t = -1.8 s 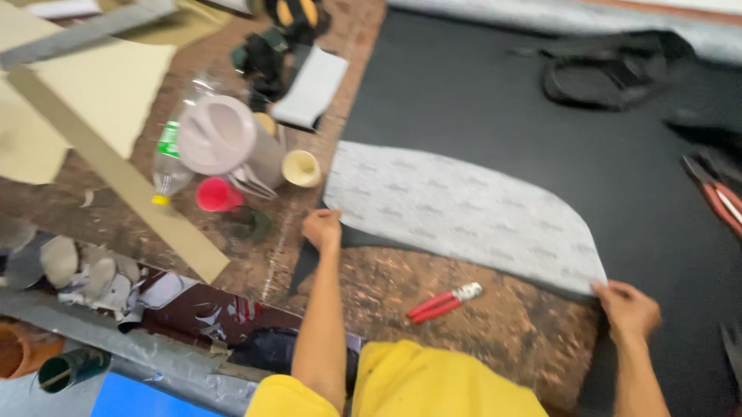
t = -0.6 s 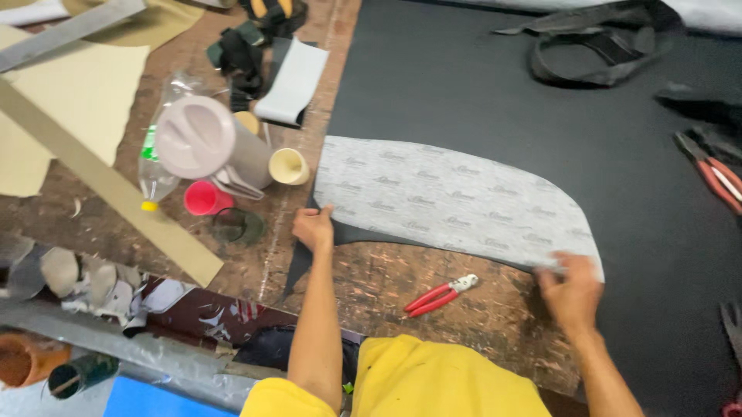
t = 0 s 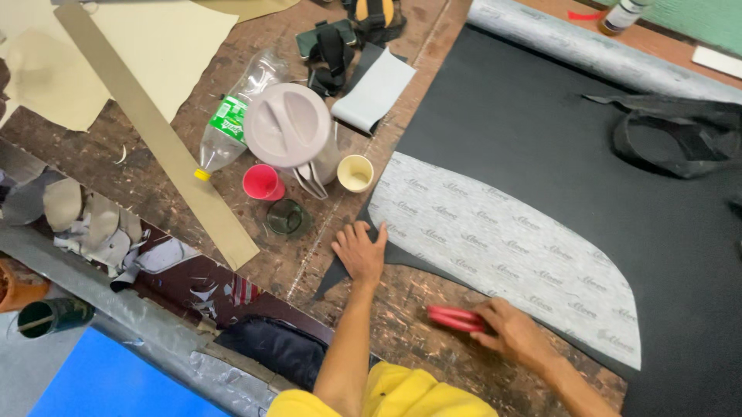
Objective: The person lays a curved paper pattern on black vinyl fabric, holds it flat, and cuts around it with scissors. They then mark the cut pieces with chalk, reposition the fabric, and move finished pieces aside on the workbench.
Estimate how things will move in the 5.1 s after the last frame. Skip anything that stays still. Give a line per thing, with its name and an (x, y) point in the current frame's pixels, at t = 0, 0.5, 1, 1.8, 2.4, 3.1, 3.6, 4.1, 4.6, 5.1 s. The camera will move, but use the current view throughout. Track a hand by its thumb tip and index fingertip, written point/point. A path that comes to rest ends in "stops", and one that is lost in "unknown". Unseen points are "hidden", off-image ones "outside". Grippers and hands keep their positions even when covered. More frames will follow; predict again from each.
red-handled cutters with silver jaws: (466, 321) (411, 198) (414, 205) stops
orange-handled pliers with dark jaws: outside outside outside outside (601, 296) (560, 279) stops
left hand: (383, 223)/(364, 228) (384, 230)/(366, 234) (371, 234)/(351, 240) (367, 229)/(352, 240) (366, 225)/(349, 233) (360, 224)/(344, 230) (561, 346)/(576, 321) (562, 356)/(563, 345) (571, 338)/(596, 322) (573, 344)/(601, 332)
right hand: (473, 334)/(471, 305) (406, 216)/(424, 199) (680, 309)/(698, 312) outside (601, 289)/(589, 289) outside outside outside outside outside

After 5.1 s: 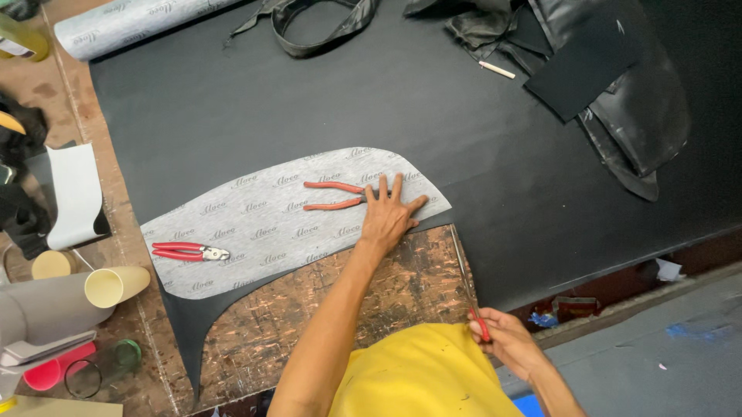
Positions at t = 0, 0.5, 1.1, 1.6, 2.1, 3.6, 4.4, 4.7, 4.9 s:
red-handled scissors: (468, 290) (458, 274) (461, 267) (465, 264) (473, 257) (482, 230) (471, 214) (462, 205) (462, 204)
left hand: (418, 223)/(427, 195) (418, 224)/(430, 197) (419, 223)/(431, 196) (419, 222)/(430, 197) (418, 223)/(429, 196) (421, 228)/(420, 188) (425, 232)/(415, 180) stops
right hand: (475, 322)/(469, 319) (458, 303)/(455, 299) (463, 297)/(459, 293) (467, 294)/(463, 292) (486, 287)/(480, 286) (507, 261)/(502, 258) (500, 246)/(495, 241) (491, 236)/(487, 232) (491, 234)/(487, 229)

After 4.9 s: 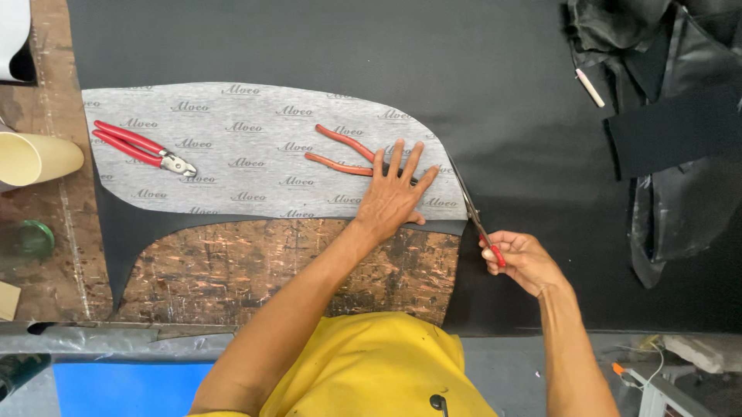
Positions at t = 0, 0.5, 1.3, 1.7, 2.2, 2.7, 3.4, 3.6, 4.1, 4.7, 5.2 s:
red-handled scissors: (473, 213) (469, 196) (481, 172) (476, 163) (468, 147) (453, 127) (437, 120) (434, 118) (426, 113) (390, 107) (368, 101)
left hand: (424, 226)/(437, 167) (424, 225)/(438, 166) (427, 227)/(440, 168) (427, 226)/(440, 169) (427, 227)/(442, 169) (429, 228)/(443, 171) (429, 198)/(422, 153) (373, 153)/(352, 120) stops
right hand: (486, 253)/(483, 244) (483, 233)/(478, 227) (507, 203)/(501, 197) (506, 189)/(497, 184) (501, 169)/(493, 166) (492, 142)/(483, 142) (477, 130)/(468, 132) (474, 128)/(466, 129) (464, 123)/(455, 124) (429, 114)/(424, 116) (403, 108)/(399, 109)

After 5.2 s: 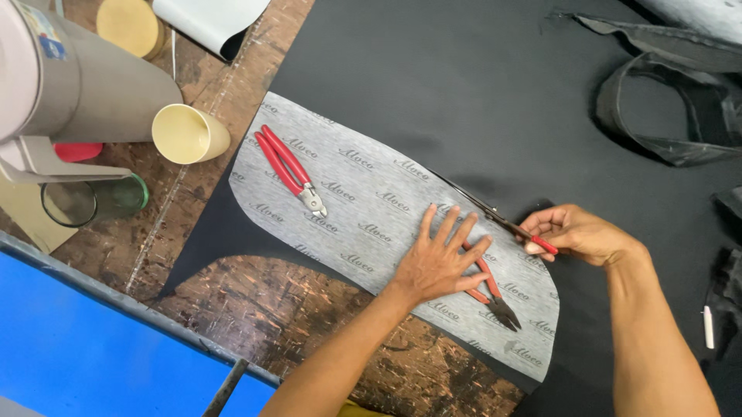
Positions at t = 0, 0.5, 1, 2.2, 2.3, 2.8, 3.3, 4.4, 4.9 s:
red-handled scissors: (494, 215) (478, 202) (479, 201) (440, 171) (441, 170) (415, 157) (396, 150) (364, 126) (572, 343)
left hand: (488, 279)/(487, 237) (489, 280)/(486, 239) (409, 206)/(399, 174) (417, 211)/(405, 174) (420, 213)/(408, 175) (422, 215)/(410, 177) (423, 216)/(411, 178) (420, 208)/(409, 177) (403, 213)/(395, 187)
right hand: (529, 245)/(519, 239) (514, 230)/(505, 225) (515, 231)/(506, 224) (478, 194)/(469, 190) (476, 193)/(467, 190) (452, 182)/(445, 177) (433, 170)/(426, 167) (400, 150)/(396, 147) (571, 412)/(572, 395)

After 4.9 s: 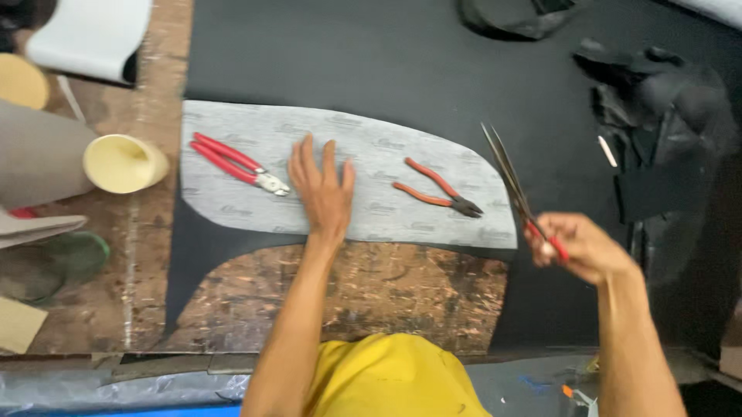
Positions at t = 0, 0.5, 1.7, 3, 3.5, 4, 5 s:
red-handled scissors: (522, 202) (547, 285) (544, 250) (539, 248) (532, 246) (519, 245) (490, 240)
left hand: (351, 162)/(335, 143) (483, 270)/(480, 265) (500, 255)/(502, 260) (499, 253)/(500, 259) (498, 253)/(498, 257) (499, 253)/(500, 255) (502, 258)/(502, 261)
right hand: (542, 250)/(538, 240) (576, 320)/(564, 313) (585, 261)/(569, 257) (579, 258)/(566, 255) (570, 255)/(560, 256) (557, 256)/(546, 254) (524, 249)/(516, 246)

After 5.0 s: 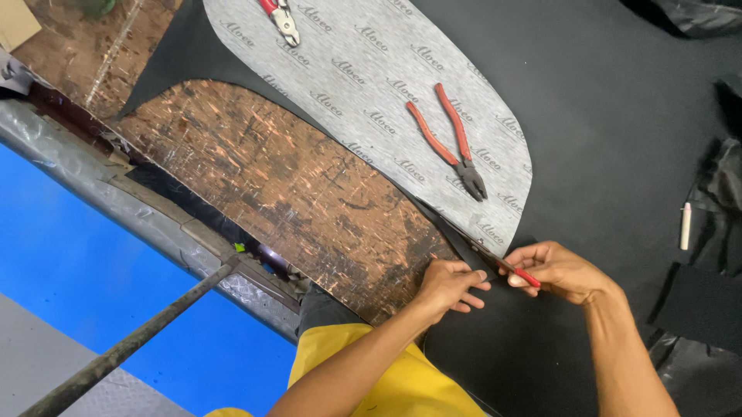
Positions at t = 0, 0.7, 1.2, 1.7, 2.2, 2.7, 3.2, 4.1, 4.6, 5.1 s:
red-handled scissors: (482, 249) (466, 232) (450, 217) (434, 203) (427, 199) (421, 195) (412, 190) (413, 196) (394, 182) (379, 168)
thin black vinyl strip: (457, 243) (454, 242) (457, 245) (453, 248) (449, 253) (449, 261) (444, 266) (410, 239) stops
left hand: (483, 274)/(482, 280) (485, 281)/(484, 287) (486, 286)/(486, 291) (484, 292)/(482, 297) (481, 304)/(478, 310) (480, 316)/(476, 318) (476, 325)/(469, 328) (360, 158)/(364, 159) (359, 170)/(362, 166) (355, 178)/(359, 174)
right hand: (512, 277)/(505, 272) (495, 260)/(489, 255) (477, 242)/(474, 241) (464, 230)/(459, 227) (455, 224)/(451, 220) (447, 223)/(445, 218) (434, 216)/(433, 212) (434, 221)/(433, 216) (421, 208)/(417, 205) (404, 196)/(400, 195)

